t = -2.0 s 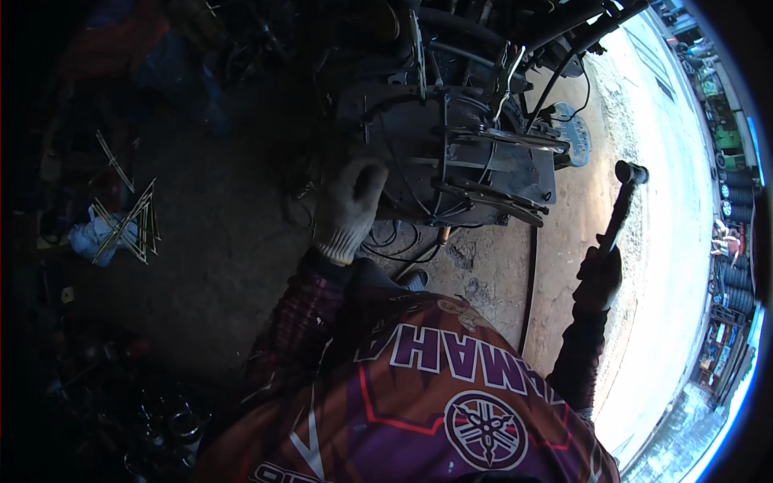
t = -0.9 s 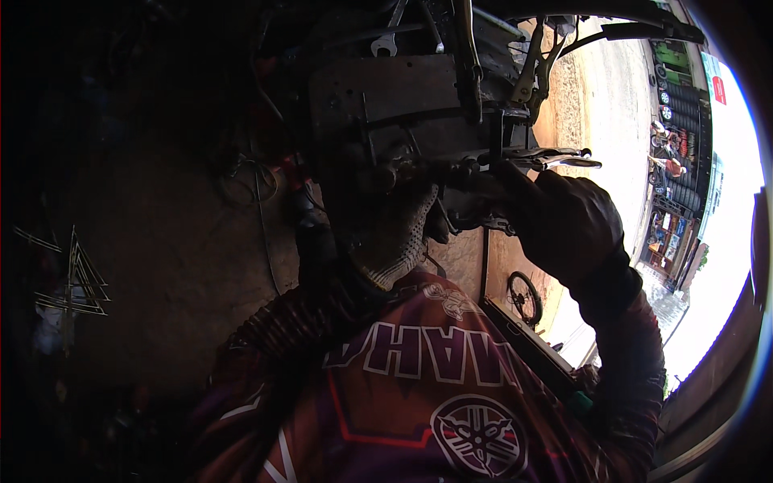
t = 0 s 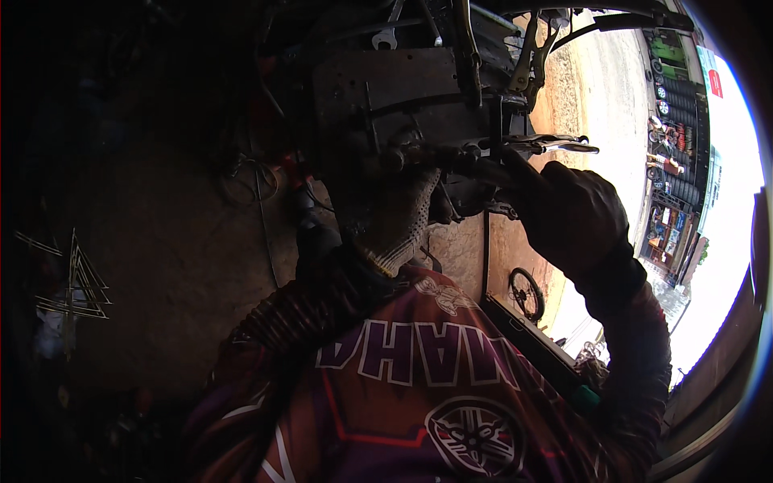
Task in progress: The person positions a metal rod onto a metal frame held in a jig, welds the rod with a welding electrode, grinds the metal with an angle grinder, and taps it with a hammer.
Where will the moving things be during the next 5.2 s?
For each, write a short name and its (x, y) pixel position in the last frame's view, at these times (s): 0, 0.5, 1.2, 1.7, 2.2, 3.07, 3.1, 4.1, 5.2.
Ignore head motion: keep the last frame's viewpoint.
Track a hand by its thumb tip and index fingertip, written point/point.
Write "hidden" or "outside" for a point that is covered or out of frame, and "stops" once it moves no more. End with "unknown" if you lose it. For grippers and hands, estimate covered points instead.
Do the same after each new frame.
hammer: (461, 162) (460, 158) (649, 234) (550, 229) (535, 210) (488, 277) (487, 279) (441, 286) (376, 310)
thin curved metal rod: (440, 187) (438, 186) (432, 183) (426, 179) (422, 187) (434, 191) (436, 192) (434, 181) (445, 190)
left hand: (436, 166)/(440, 159) (429, 162)/(439, 163) (432, 156)/(439, 165) (404, 140)/(406, 142) (387, 144)/(389, 141) (421, 150)/(413, 158) (422, 150)/(413, 158) (417, 150)/(432, 128) (425, 168)/(450, 152)
right hand: (525, 193)/(508, 151) (513, 191)/(507, 149) (629, 253)/(625, 239) (530, 252)/(534, 243) (528, 228)/(519, 224) (482, 291)/(471, 287) (480, 292)/(469, 288) (431, 299)/(424, 304) (367, 322)/(367, 322)

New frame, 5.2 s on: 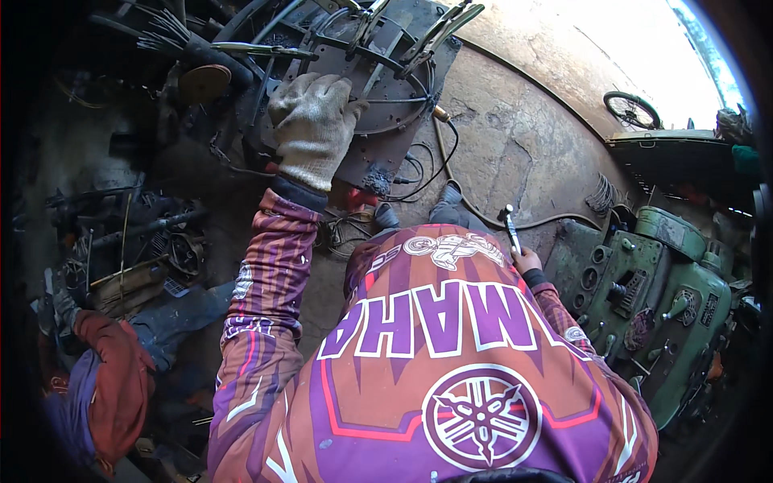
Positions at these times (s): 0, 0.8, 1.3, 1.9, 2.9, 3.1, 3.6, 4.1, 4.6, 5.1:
hammer: (512, 232) (513, 249) (508, 238) (511, 243) (515, 234) (517, 230) (515, 233) (514, 236) (509, 241) (505, 240)
thin curved metal rod: (384, 101) (362, 100) (367, 102) (362, 106) (368, 103) stops
left hand: (358, 107)/(347, 85) (348, 116)/(352, 116) (355, 103)/(360, 104) (339, 106)/(350, 109) (340, 101)/(357, 102) (342, 106)/(358, 106) (402, 144)/(409, 141) (400, 151)/(409, 147) (404, 155)/(412, 150) (407, 157)/(414, 151)
right hand: (512, 248)/(515, 248) (511, 265)/(514, 270) (506, 253)/(511, 258) (509, 257)/(513, 263) (513, 250)/(518, 256) (515, 251)/(519, 255) (518, 264)/(525, 269) (513, 253)/(518, 258) (509, 258)/(515, 265) (505, 254)/(512, 263)

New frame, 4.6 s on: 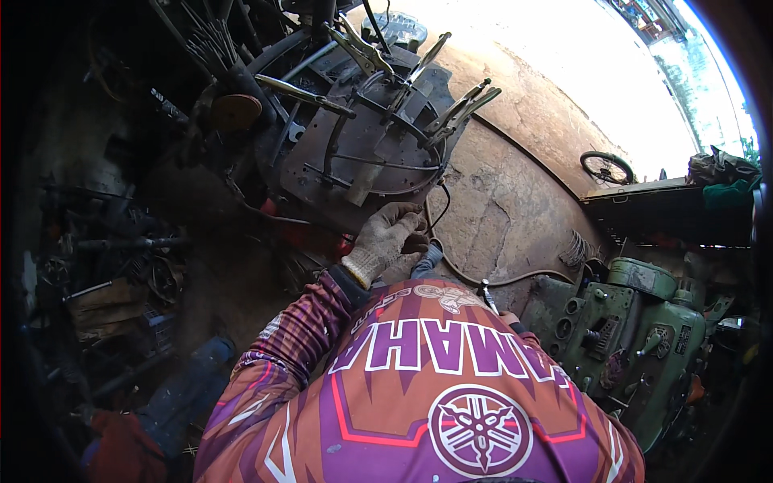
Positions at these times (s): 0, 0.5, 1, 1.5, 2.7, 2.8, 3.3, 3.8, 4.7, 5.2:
hammer: (489, 297) (486, 296) (484, 290) (482, 281) (486, 274) (486, 273) (495, 275) (490, 277) (482, 296) (493, 212)
thin curved metal rod: (385, 164) (385, 164) (385, 164) (385, 164) (385, 168) (383, 167) (386, 167) (402, 173) stops
left hand: (414, 216)/(419, 212) (416, 218)/(421, 213) (418, 220)/(421, 213) (415, 213)/(418, 209) (355, 163)/(385, 158) (352, 161)/(384, 153) (350, 157)/(390, 139) (387, 185)/(407, 187) (376, 171)/(386, 149) (376, 177)/(373, 154)
right hand: (489, 312)/(493, 318) (485, 309)/(491, 317) (483, 304)/(489, 309) (484, 303)/(492, 307) (489, 295)/(497, 299) (489, 294)/(498, 298) (496, 291)/(502, 297) (490, 292)/(497, 299) (479, 307)/(485, 314) (489, 227)/(493, 234)

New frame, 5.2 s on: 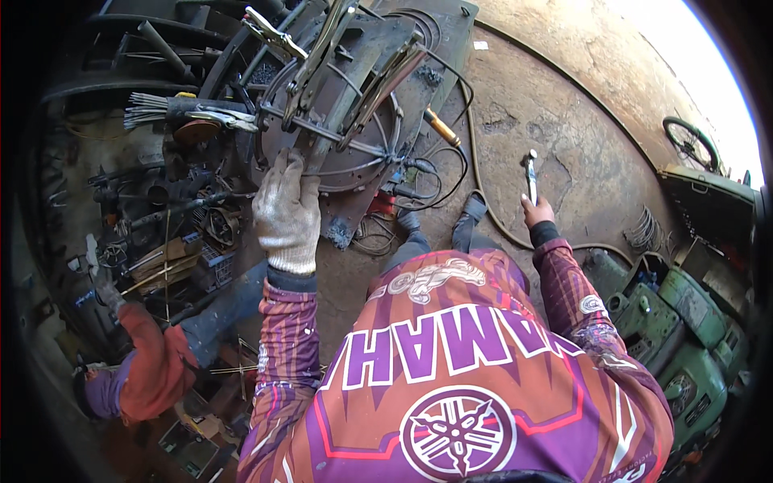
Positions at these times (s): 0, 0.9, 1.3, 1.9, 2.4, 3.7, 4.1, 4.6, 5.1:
thin curved metal rod: (338, 170) (338, 170) (338, 170) (338, 170) (338, 170) (318, 158) (333, 152) (318, 152) (317, 157)
left hand: (312, 178)/(300, 158) (313, 191)/(297, 177) (313, 192)/(296, 177) (316, 179)/(301, 159) (312, 192)/(326, 182) (305, 165)/(317, 153) (345, 166)/(353, 150) (337, 175)/(316, 152) (331, 180)/(318, 160)
right hand: (522, 197)/(531, 204) (435, 84)/(433, 79) (427, 78)/(425, 72) (523, 234)/(531, 231) (356, 208)/(365, 173) (309, 164)/(316, 151) (314, 162)/(323, 150) (303, 158)/(310, 149) (309, 158)/(313, 156)

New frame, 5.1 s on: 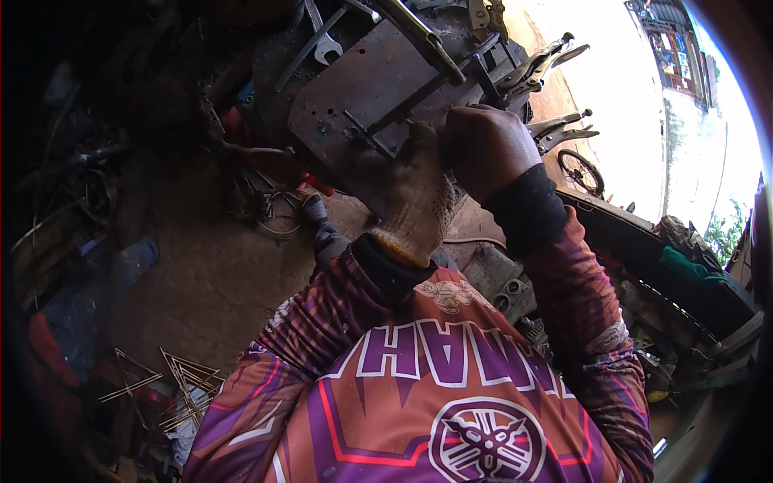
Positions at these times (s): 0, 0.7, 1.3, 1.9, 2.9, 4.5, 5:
thin curved metal rod: (440, 135) (433, 131) (430, 129) (427, 128) (426, 166) (442, 147) (434, 152)
left hand: (468, 172)/(452, 141) (390, 107)/(394, 99) (440, 160)/(430, 140) (480, 177)/(458, 142) (382, 125)/(397, 121) (402, 122)/(417, 122) (394, 132)/(386, 124)
right hand: (452, 136)/(455, 137) (438, 140)/(463, 135) (452, 133)/(459, 131) (456, 138)/(465, 135) (510, 85)/(504, 91) (524, 117)/(521, 114) (516, 122)/(512, 115)

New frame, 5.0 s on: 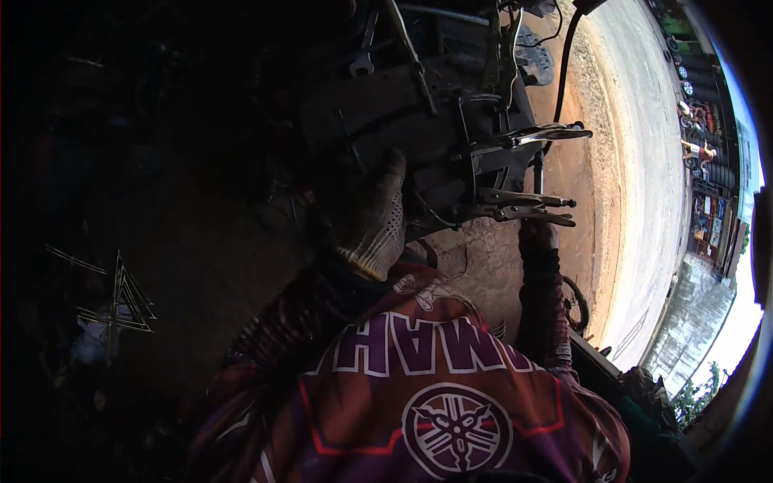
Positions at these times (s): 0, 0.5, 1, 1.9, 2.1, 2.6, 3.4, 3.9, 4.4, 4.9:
hammer: (537, 175) (564, 176) (591, 178) (428, 159) (418, 156) (433, 150) (438, 166) (441, 163) (649, 56) (621, 141)
thin curved metal rod: (420, 199) (420, 202) (422, 202) (429, 197) (418, 196) (427, 197) (425, 194) (430, 198) (428, 191) (414, 171)
left hand: (390, 161)/(391, 155) (388, 152)/(400, 149) (402, 174)/(384, 152) (403, 177)/(407, 158) (404, 184)/(404, 163) (409, 181)/(412, 167) (402, 192)/(401, 176) (395, 183)/(408, 170) (418, 173)/(427, 173) (414, 188)/(417, 173)
right hand: (522, 219)/(521, 212) (518, 177)/(513, 179) (578, 219)/(575, 215) (524, 164)/(470, 136) (512, 177)/(473, 137) (523, 159)/(479, 128) (535, 160)/(478, 141) (533, 182)/(497, 143) (657, 151)/(662, 124) (622, 183)/(614, 178)

